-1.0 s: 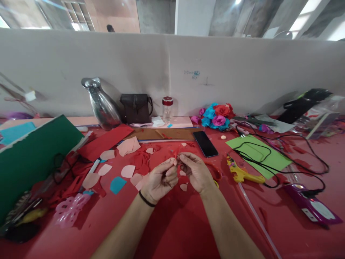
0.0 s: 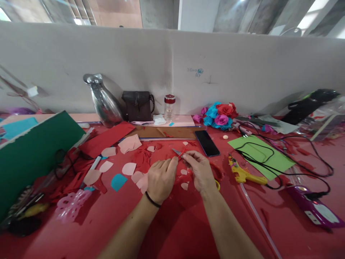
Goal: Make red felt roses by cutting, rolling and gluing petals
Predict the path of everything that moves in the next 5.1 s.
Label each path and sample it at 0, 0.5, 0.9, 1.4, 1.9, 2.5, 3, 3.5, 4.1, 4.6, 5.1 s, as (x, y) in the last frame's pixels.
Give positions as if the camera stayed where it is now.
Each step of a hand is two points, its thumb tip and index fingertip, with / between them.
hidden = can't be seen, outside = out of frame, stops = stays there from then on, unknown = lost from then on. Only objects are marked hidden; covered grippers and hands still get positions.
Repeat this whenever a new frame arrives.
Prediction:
red felt petal: (181, 155) (179, 154) (173, 150) (171, 153) (167, 155) (171, 156) (167, 156) (170, 154) (170, 153) (170, 153) (168, 155)
left hand: (177, 164)/(177, 161) (177, 160)/(179, 159) (175, 157)/(175, 158) (175, 157)/(173, 163) (173, 161)/(167, 161) (173, 158)/(171, 160) (172, 160)/(165, 161) (172, 162)/(169, 160) (170, 158)/(169, 157) (171, 157)/(168, 156) (171, 160)/(166, 160)
right hand: (183, 155)/(185, 157) (188, 155)/(189, 156) (173, 160)/(173, 162) (173, 162)/(176, 165) (169, 164)/(172, 167) (171, 162)/(173, 166) (169, 164)/(169, 167) (172, 164)/(172, 165) (172, 162)/(173, 165) (172, 162)/(172, 164) (171, 165)/(172, 167)

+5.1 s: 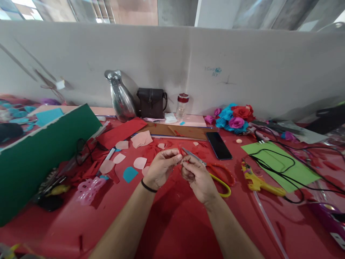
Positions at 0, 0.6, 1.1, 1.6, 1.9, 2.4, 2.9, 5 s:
right hand: (183, 163)/(184, 165) (181, 162)/(181, 164) (181, 161)/(180, 166) (185, 162)/(184, 163) (181, 161)/(182, 167) (180, 162)/(179, 163) (183, 159)/(182, 162) (167, 252)/outside

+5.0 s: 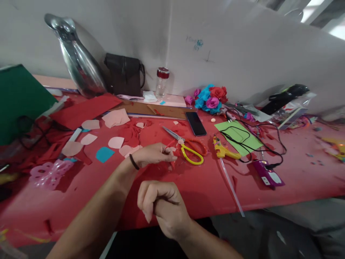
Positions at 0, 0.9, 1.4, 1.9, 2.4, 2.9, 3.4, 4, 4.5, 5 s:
red felt petal: hidden (157, 135) (143, 124) (149, 123) (135, 115) (171, 130) (163, 133) (156, 127) (159, 129) (154, 127)
right hand: (144, 208)/(153, 232) (190, 139)/(192, 144) (178, 129)/(177, 129) (182, 126)/(178, 128) (194, 125)/(189, 127) (170, 130)/(170, 133) (166, 136)/(168, 137) (170, 133)/(171, 133) (170, 132)/(170, 130) (175, 131)/(173, 134)

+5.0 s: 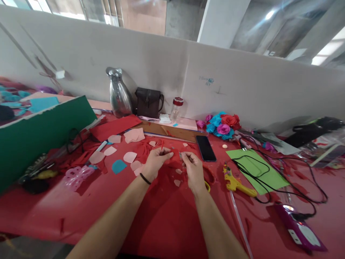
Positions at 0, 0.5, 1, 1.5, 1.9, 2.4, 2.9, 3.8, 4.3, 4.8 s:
red felt petal: (164, 148) (167, 146) (178, 151) (179, 150) (179, 151) (179, 151) (180, 149) (162, 148) (167, 154) (162, 151)
yellow hot glue gun: (236, 184) (236, 184) (236, 184) (236, 184) (236, 184) (236, 184) (236, 184) (236, 184) (233, 179) (225, 175)
left hand: (176, 154)/(172, 155) (170, 146)/(174, 149) (179, 157)/(177, 148) (178, 158)/(175, 149) (179, 158)/(176, 152) (179, 158)/(175, 154) (180, 157)/(178, 153) (172, 149)/(165, 151) (176, 162)/(171, 161) (169, 156)/(164, 157)
right hand: (182, 154)/(181, 156) (183, 154)/(183, 156) (187, 152)/(186, 154) (182, 154)/(182, 155) (182, 153)/(182, 155) (181, 154)/(182, 156) (180, 154)/(180, 157) (193, 171)/(190, 165) (247, 195)/(238, 177) (217, 180)/(217, 180)

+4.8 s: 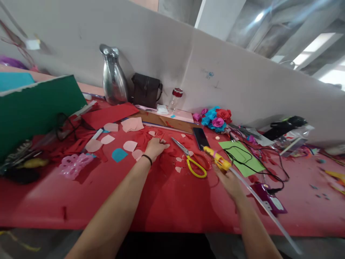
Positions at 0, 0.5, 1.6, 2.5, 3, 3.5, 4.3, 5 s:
red felt petal: (162, 141) (158, 137) (161, 141) (159, 140) (160, 134) (169, 140) (176, 135) (180, 140)
yellow hot glue gun: (220, 161) (186, 142) (181, 148) (182, 151) (222, 165) (225, 166) (231, 167) (231, 167)
left hand: (170, 146)/(165, 146) (163, 144)/(160, 144) (164, 146)/(161, 146) (161, 147)/(161, 145) (166, 140)/(164, 139) (177, 149)/(174, 145) (177, 139)/(175, 142) (181, 144)/(179, 144)
right hand: (214, 166)/(213, 166) (182, 146)/(186, 156) (178, 153)/(177, 153) (178, 155)/(179, 156) (225, 170)/(220, 162) (208, 151)/(204, 143) (195, 139)/(195, 143) (192, 138)/(190, 143)

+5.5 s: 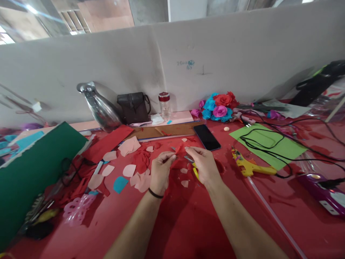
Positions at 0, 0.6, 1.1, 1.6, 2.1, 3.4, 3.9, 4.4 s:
red felt petal: (179, 150) (179, 150) (178, 150) (172, 144) (176, 145) (172, 148) stops
left hand: (177, 156)/(176, 156) (176, 156)/(175, 155) (178, 156)/(175, 154) (174, 152)/(171, 151) (177, 157)/(174, 153) (172, 156)/(170, 159) stops
right hand: (184, 148)/(185, 152) (182, 148)/(183, 152) (182, 149)/(180, 152) (175, 159)/(175, 154) (173, 159)/(170, 158) (167, 164)/(168, 164) (169, 163)/(168, 164) (170, 166)/(169, 169)

